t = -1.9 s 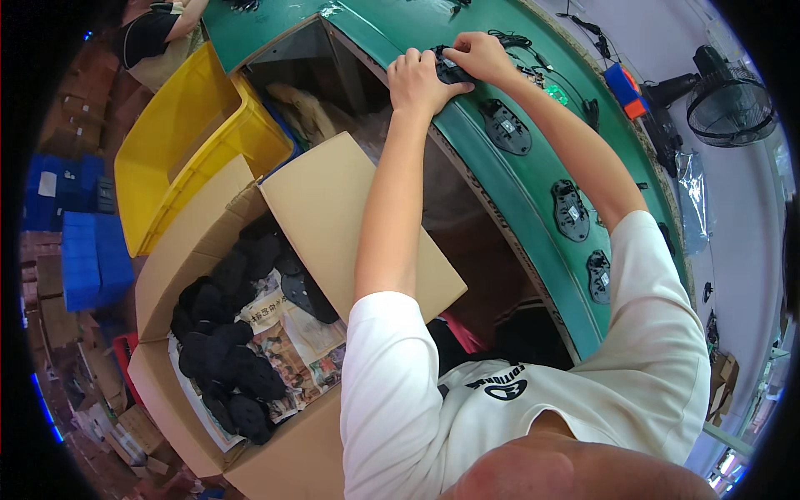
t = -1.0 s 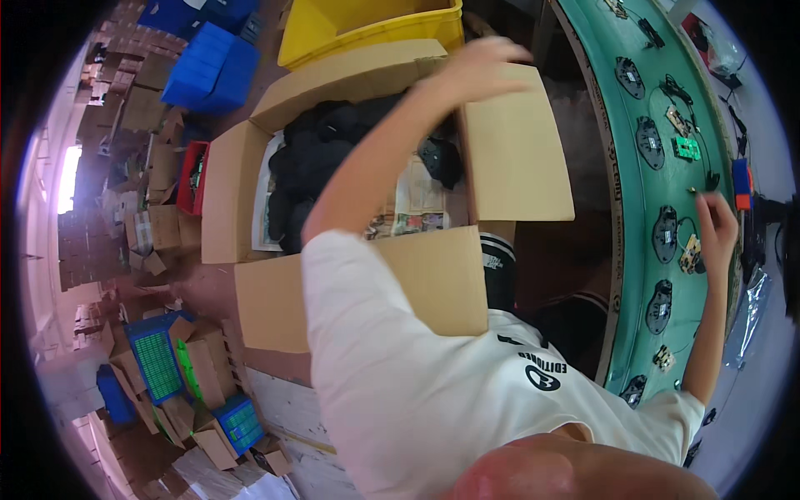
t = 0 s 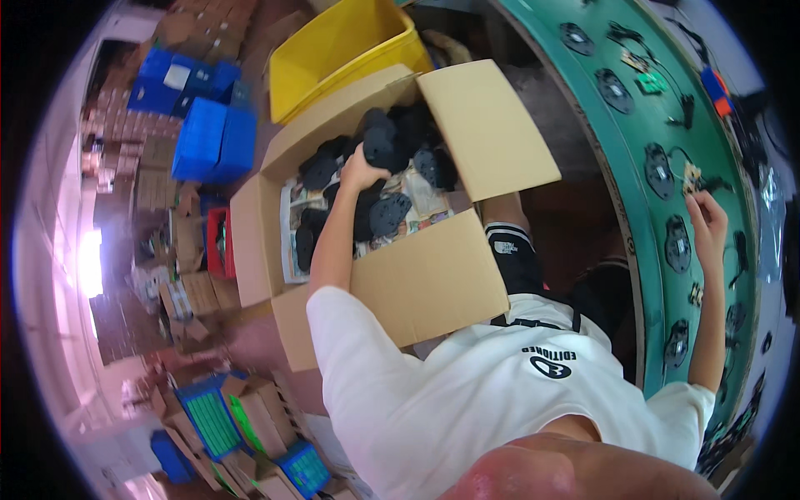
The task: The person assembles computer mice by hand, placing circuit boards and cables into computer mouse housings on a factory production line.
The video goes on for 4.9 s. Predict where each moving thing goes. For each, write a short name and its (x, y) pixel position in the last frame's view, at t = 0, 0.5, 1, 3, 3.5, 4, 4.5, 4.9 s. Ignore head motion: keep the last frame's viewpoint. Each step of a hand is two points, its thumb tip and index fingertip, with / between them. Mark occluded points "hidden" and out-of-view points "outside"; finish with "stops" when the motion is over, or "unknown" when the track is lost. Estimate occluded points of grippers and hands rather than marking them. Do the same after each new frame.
stack of black mouse bases: (381, 144) (378, 149) (663, 93) (736, 142) stops
black mouse base: hidden hidden hidden (496, 6) (541, 22) (551, 18) stops
left hand: (387, 176)/(364, 140) (336, 193)/(339, 172) (617, 104)/(625, 84) (484, 2)/outside (527, 10)/(521, 1) (540, 14)/(538, 6) (516, 13)/(510, 3) (377, 160)/(361, 133)
right hand: (689, 198)/(689, 205) (693, 221)/(692, 227) (702, 242)/(700, 247) (768, 247)/(766, 236) (579, 25)/(579, 25) (554, 18)/(557, 17) (549, 10)/(560, 10) (636, 96)/(642, 99)

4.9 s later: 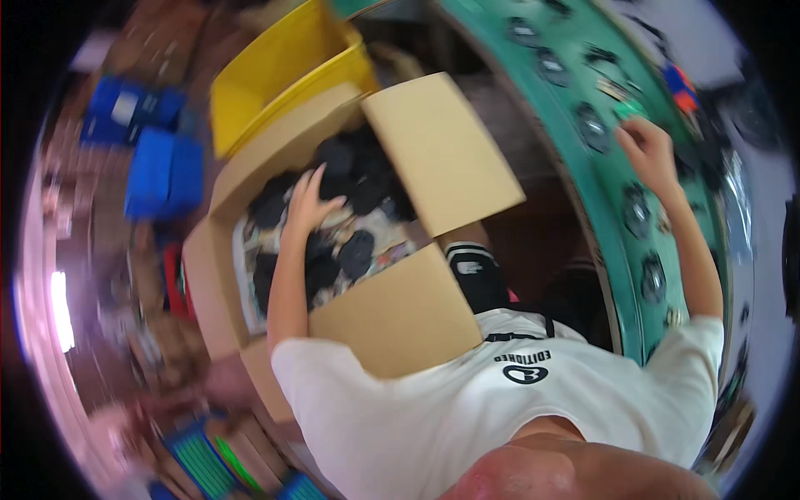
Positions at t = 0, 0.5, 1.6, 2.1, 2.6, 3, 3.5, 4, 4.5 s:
black mouse base: hidden (303, 147) (445, 5) (471, 10) (487, 8) (479, 5) (502, 12) stops
left hand: (334, 198)/(315, 170) (294, 142)/(280, 127) (443, 2)/outside (462, 11)/(457, 5) (477, 11)/(474, 5) (477, 9)/(472, 1) (475, 0)/outside (674, 181)/(683, 147) (685, 139)/(680, 132)
right hand: (612, 127)/(617, 129) (676, 216)/(676, 220) (726, 263)/(726, 263) (740, 210)/(742, 214) (484, 2)/(492, 2) (484, 7)/(492, 5) (678, 213)/(681, 213) (725, 247)/(726, 245) (713, 208)/(717, 205)

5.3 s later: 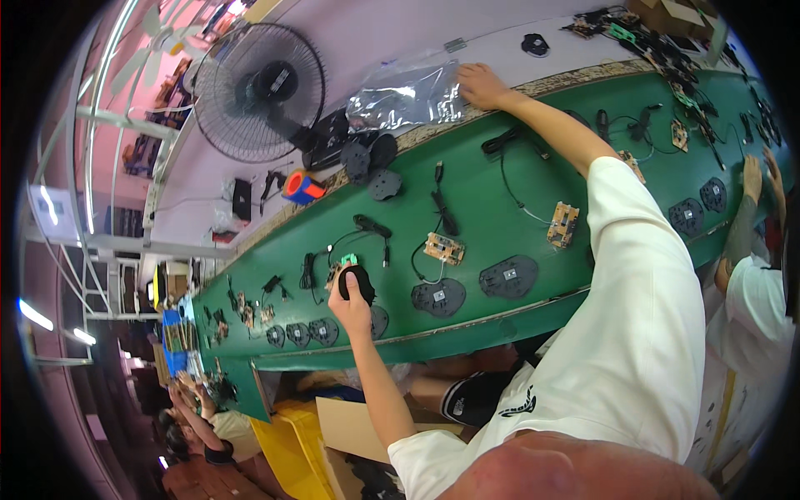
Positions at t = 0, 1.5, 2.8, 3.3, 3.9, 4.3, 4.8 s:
black mouse base: (359, 285) (266, 330) (264, 330) (265, 325) (268, 328) (268, 334) (262, 336)
left hand: (346, 273)/(346, 266) (271, 329)/(265, 335) (262, 336)/(255, 331) (262, 337)/(255, 332) (264, 328)/(263, 331) (262, 334)/(258, 335) (283, 324)/(280, 317)
right hand: (459, 90)/(454, 79) (262, 334)/(261, 329) (258, 329)/(257, 323) (261, 327)/(261, 320) (292, 286)/(293, 277) (324, 235)/(325, 228) (366, 205)/(371, 197)

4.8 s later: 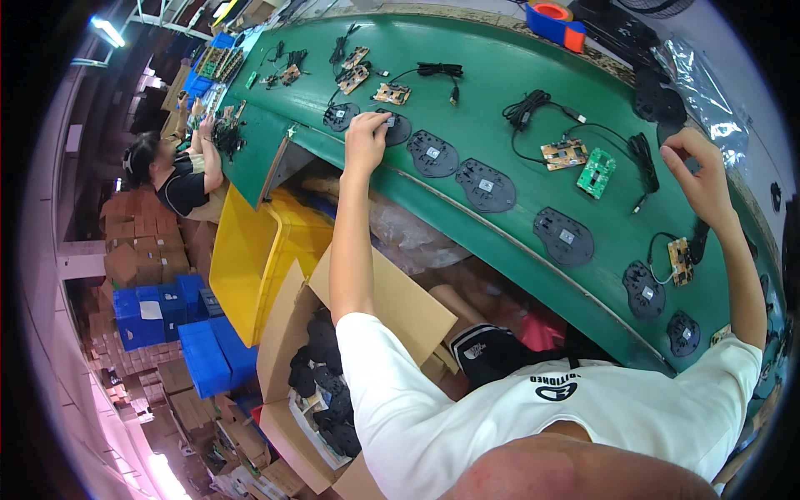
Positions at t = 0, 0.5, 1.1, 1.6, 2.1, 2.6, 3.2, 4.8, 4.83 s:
tan circuit board with black USB cable: (721, 336) (721, 336) (721, 336) (721, 336) (721, 336) (721, 336) (706, 328) (691, 299) (691, 298)
black mouse base: (392, 127) (392, 129) (380, 121) (392, 129) (408, 139) stops
left hand: (387, 123)/(390, 113) (386, 124)/(383, 122) (388, 113)/(382, 112) (379, 109)/(369, 105) (613, 276)/(625, 266) (709, 298)/(727, 291) (688, 294)/(695, 291) (665, 303)/(668, 298) (664, 303)/(669, 299)
right hand: (667, 150)/(672, 150) (724, 236)/(727, 237) (730, 402)/(729, 401) (679, 413)/(677, 413) (691, 357)/(723, 366) (701, 354)/(735, 339) (699, 335)/(705, 319) (688, 296)/(688, 307) (688, 295)/(688, 306)

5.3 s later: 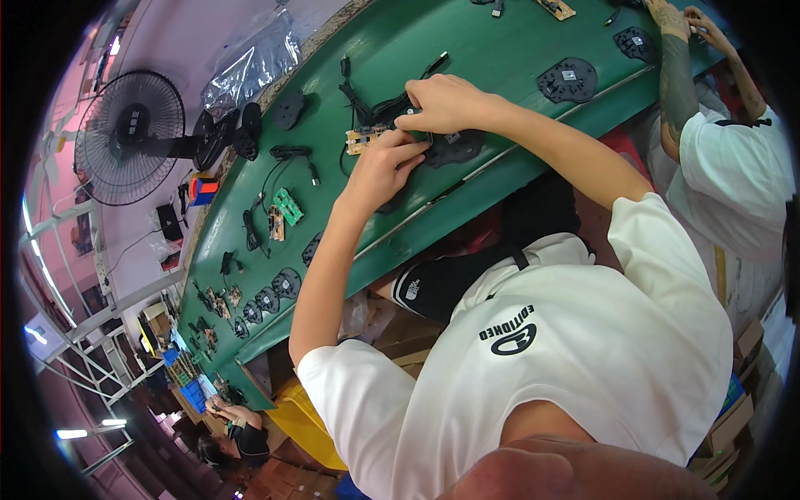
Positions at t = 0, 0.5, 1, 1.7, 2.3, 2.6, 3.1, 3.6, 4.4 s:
tan circuit board with black USB cable: (414, 116) (398, 115) (425, 108) (443, 141) (446, 140) (457, 132) stops
black mouse base: (454, 146) (456, 145) (458, 138) (458, 141) (457, 142) (468, 138) stops
left hand: (420, 158)/(426, 144) (425, 156)/(432, 140) (428, 153)/(433, 134) (430, 152)/(435, 130) (451, 159)/(434, 124) (449, 151)/(436, 131) (454, 154)/(442, 135) (448, 156)/(439, 134) (447, 152)/(439, 131)
right hand: (405, 122)/(425, 105) (375, 122)/(409, 106) (407, 115)/(423, 103) (466, 150)/(447, 136) (469, 148)/(449, 135) (480, 131)/(460, 114) (483, 131)/(464, 119) (476, 137)/(462, 116) (466, 123)/(462, 113)

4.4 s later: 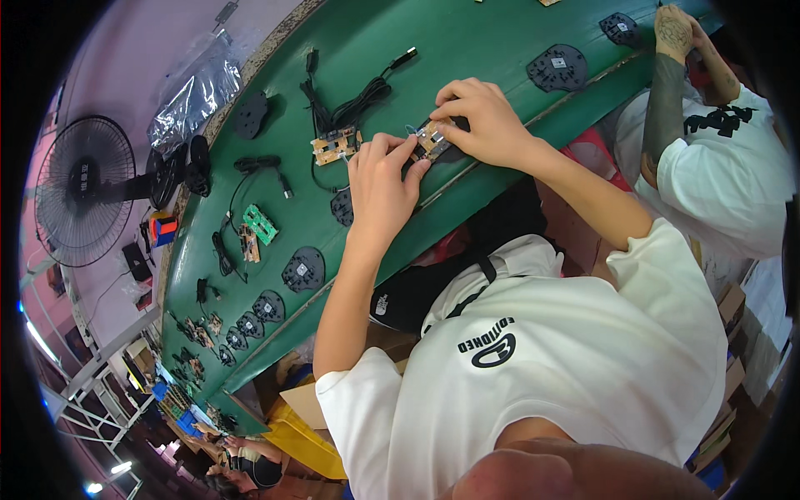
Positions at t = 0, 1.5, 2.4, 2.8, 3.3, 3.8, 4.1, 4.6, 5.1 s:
tan circuit board with black USB cable: (432, 139) (426, 135) (466, 135) (513, 111) (514, 129) stops
tan circuit board with black USB cable: (336, 145) (336, 145) (336, 145) (336, 145) (357, 132) (257, 137) (359, 98) (393, 124) (390, 140)
black mouse base: (445, 144) (437, 140) (480, 146) (529, 123) (528, 137) stops
left hand: (424, 163)/(415, 140) (426, 157)/(416, 135) (468, 141)/(452, 111) (403, 176)/(363, 145) (348, 133)/(323, 115) (292, 142)/(276, 114) (317, 163)/(317, 155) (352, 175)/(348, 169) (341, 182)/(338, 175)
right hand: (444, 130)/(439, 118) (446, 122)/(437, 113) (502, 114)/(480, 87) (547, 89)/(525, 63) (381, 61)/(361, 50) (268, 129)/(264, 112) (365, 106)/(372, 76) (389, 190)/(389, 183) (412, 128)/(370, 121)

